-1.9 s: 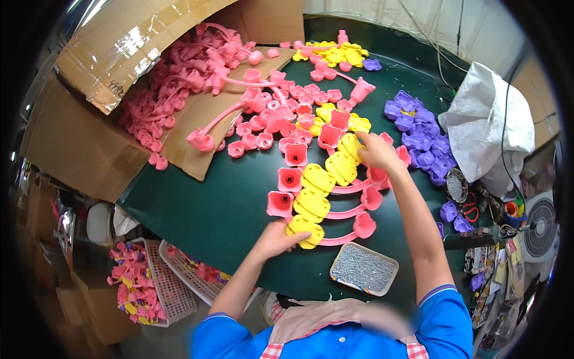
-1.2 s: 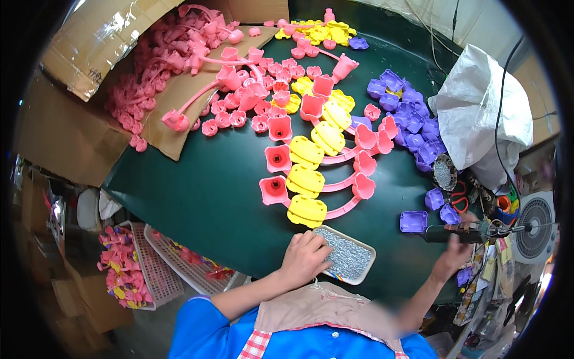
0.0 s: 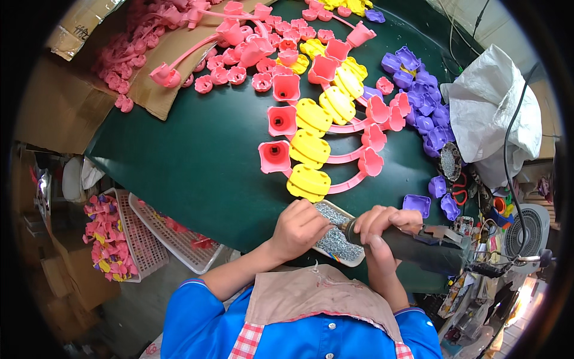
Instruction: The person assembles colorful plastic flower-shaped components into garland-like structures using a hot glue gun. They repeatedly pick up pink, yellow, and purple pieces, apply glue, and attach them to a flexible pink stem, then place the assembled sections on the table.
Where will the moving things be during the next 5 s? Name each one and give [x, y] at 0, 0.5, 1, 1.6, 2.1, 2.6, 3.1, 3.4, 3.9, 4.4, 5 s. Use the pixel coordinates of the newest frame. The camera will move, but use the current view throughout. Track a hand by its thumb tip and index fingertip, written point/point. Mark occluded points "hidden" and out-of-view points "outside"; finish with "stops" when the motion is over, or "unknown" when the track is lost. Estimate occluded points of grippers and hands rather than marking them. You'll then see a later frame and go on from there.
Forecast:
black corded electric screwdriver: [417, 245] [398, 208] [416, 221] [386, 189] [408, 233] [419, 241] [421, 244] [415, 247] [390, 224] [422, 225] [396, 232]
pink flower arch with yellow plate: [309, 183] [309, 177] [307, 177] [311, 182] [311, 179] [311, 179] [311, 179] [311, 179] [322, 180] [314, 173] [311, 177]
left hand: [328, 227]/[326, 221] [316, 200]/[315, 190] [317, 202]/[315, 193] [311, 186]/[302, 178] [322, 220]/[321, 212] [323, 222]/[321, 216] [323, 223]/[320, 217] [322, 219]/[318, 215] [323, 188]/[321, 183] [322, 204]/[327, 187] [305, 203]/[292, 187]
right hand: [368, 235]/[397, 217] [348, 189]/[370, 176] [359, 214]/[388, 187] [333, 172]/[354, 156] [350, 226]/[377, 201] [377, 238]/[403, 209] [375, 242]/[404, 213] [362, 237]/[392, 214] [339, 206]/[358, 197] [376, 215]/[403, 187] [332, 211]/[361, 190]

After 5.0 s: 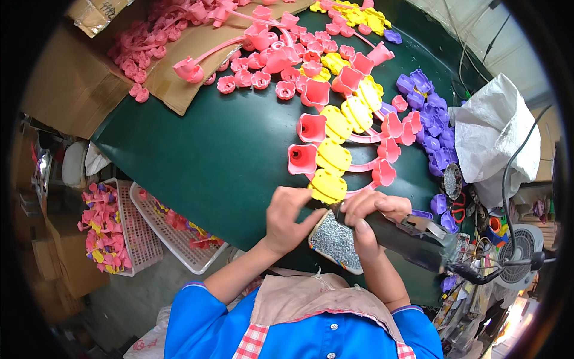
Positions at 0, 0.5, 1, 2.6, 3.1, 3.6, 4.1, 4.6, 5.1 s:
black corded electric screwdriver: [408, 240] [395, 211] [379, 205] [416, 198] [423, 248] [425, 255] [417, 221] [435, 240] [426, 252]
pink flower arch with yellow plate: [327, 187] [327, 186] [214, 165] stops
pink flower arch with yellow plate: [333, 157] [333, 157] [333, 157] [338, 190] stops
left hand: [319, 210]/[309, 194] [324, 197]/[317, 189] [236, 184]/[248, 181] [338, 193]/[329, 184] [336, 228]/[336, 222] [339, 231]/[341, 224] [339, 242]/[340, 235] [339, 229]/[339, 222] [337, 225]/[335, 218]
right hand: [353, 219]/[383, 200] [348, 201]/[372, 180] [334, 204]/[350, 184] [374, 189]/[396, 173] [381, 237]/[406, 218] [383, 243]/[409, 224] [378, 200]/[402, 190] [404, 236]/[422, 212] [377, 236]/[403, 217]

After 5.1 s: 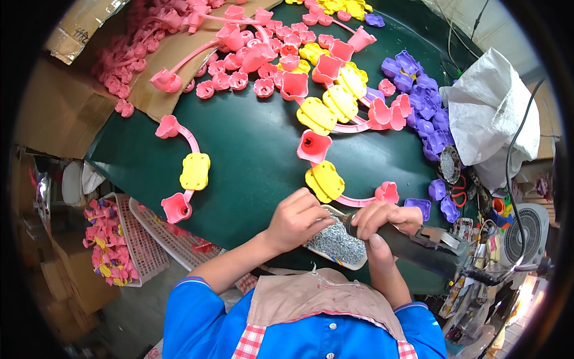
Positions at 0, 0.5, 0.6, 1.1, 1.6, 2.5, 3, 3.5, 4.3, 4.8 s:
black corded electric screwdriver: [420, 249] [394, 231] [403, 212] [421, 236] [411, 239] [420, 228] [397, 244] [409, 247] [422, 254] [417, 231]
pink flower arch with yellow plate: [325, 182] [332, 178] [334, 178] [328, 179] [328, 179] [283, 188] [214, 168] stops
pink flower arch with yellow plate: [316, 116] [316, 116] [316, 116] [316, 116] [316, 116] [316, 116] [314, 113] [312, 188] stops
left hand: [328, 221]/[325, 214] [331, 192]/[326, 186] [331, 195]/[326, 188] [328, 219]/[326, 209] [322, 214]/[317, 203] [282, 196]/[280, 185] [312, 113]/[302, 113] [303, 191]/[297, 185] [330, 230]/[329, 224] [329, 217]/[324, 212]
right hand: [366, 234]/[392, 212] [345, 211]/[358, 195] [359, 206]/[378, 183] [378, 229]/[403, 200] [359, 231]/[387, 201] [375, 220]/[399, 191] [352, 238]/[371, 219] [371, 238]/[393, 216] [386, 252]/[409, 226] [366, 211]/[393, 193]

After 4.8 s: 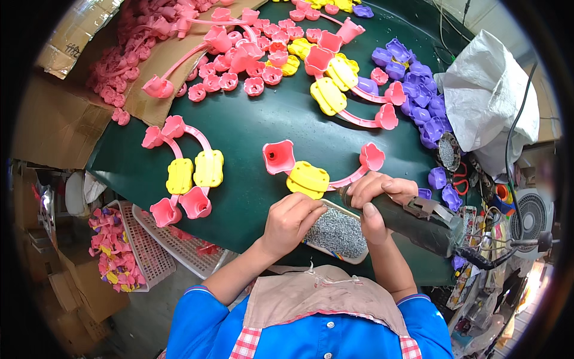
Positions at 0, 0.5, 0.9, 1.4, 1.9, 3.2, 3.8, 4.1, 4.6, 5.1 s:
black corded electric screwdriver: [413, 222] [407, 186] [420, 219] [393, 199] [401, 179] [381, 229] [401, 229] [410, 242] [411, 244] [399, 227]
pink flower arch with yellow plate: [308, 180] [308, 180] [308, 180] [309, 182] [313, 181] [315, 181] [315, 181] [315, 181] [315, 181] [322, 180]
left hand: [324, 212]/[319, 207] [321, 208]/[318, 202] [323, 212]/[318, 208] [297, 191]/[297, 187] [308, 193]/[302, 188] [295, 237]/[283, 234] [314, 226]/[310, 223] [319, 226]/[317, 222] [322, 221]/[319, 216] [318, 171]/[315, 173]
right hand: [358, 203]/[385, 183] [365, 184]/[384, 159] [365, 218]/[391, 188] [330, 183]/[355, 159] [351, 178]/[371, 146] [331, 226]/[349, 196] [353, 234]/[372, 202] [366, 242]/[387, 211] [365, 240]/[389, 211] [354, 208]/[377, 193]

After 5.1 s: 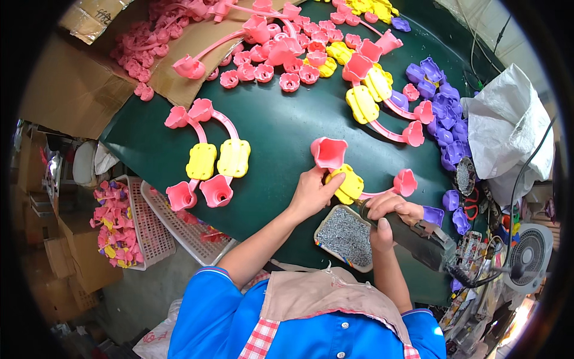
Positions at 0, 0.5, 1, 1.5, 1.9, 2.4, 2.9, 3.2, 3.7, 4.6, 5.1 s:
black corded electric screwdriver: [417, 241] [430, 249] [412, 248] [425, 262] [440, 268] [439, 270] [438, 240] [429, 223] [452, 232] [450, 218] [424, 219]
pink flower arch with yellow plate: [345, 184] [276, 174] [253, 168] stops
pink flower arch with yellow plate: [361, 104] [361, 104] [361, 102] [345, 183] [345, 183] [345, 183] [345, 183] [350, 180] [352, 179] [354, 180] [352, 185]
left hand: [343, 175]/[338, 176] [266, 184]/[281, 176] [359, 94]/[347, 97] [334, 223]/[329, 204] [348, 234]/[351, 226] [350, 233]/[352, 227] [352, 246]/[357, 239] [349, 206]/[348, 199] [352, 207]/[355, 201] [350, 197]/[356, 188] [352, 188]/[337, 179]
right hand: [378, 217]/[401, 205] [391, 240]/[413, 218] [373, 239]/[395, 221] [388, 250]/[410, 231] [414, 263]/[433, 236] [411, 263]/[432, 238] [398, 215]/[425, 202] [388, 202]/[408, 191] [414, 226]/[435, 199] [411, 208]/[432, 181] [374, 196]/[398, 177]

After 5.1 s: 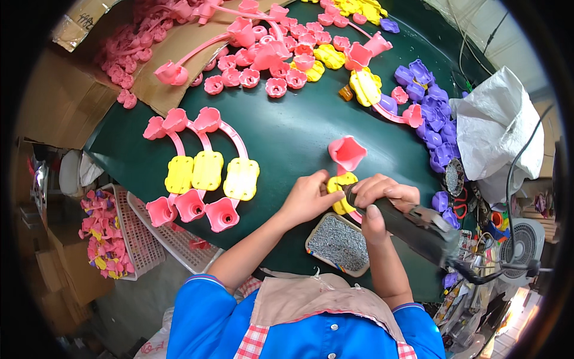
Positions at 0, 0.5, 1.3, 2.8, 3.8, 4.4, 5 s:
black corded electric screwdriver: [416, 229] [412, 244] [431, 260] [408, 258] [418, 264] [438, 269] [446, 280]
pink flower arch with yellow plate: [342, 192] [257, 185] stops
pink flower arch with yellow plate: [365, 87] [365, 87] [365, 87] [363, 83] [348, 189] stops
left hand: [341, 195]/[326, 186] [324, 214]/[318, 201] [340, 235]/[340, 227] [362, 84]/[338, 76] [332, 218]/[325, 199] [345, 242]/[347, 236] [348, 220]/[353, 230]
right hand: [366, 207]/[390, 189] [367, 232]/[387, 210] [392, 257]/[410, 230] [368, 253]/[387, 236] [378, 256]/[401, 238] [415, 270]/[429, 243] [421, 279]/[441, 252]

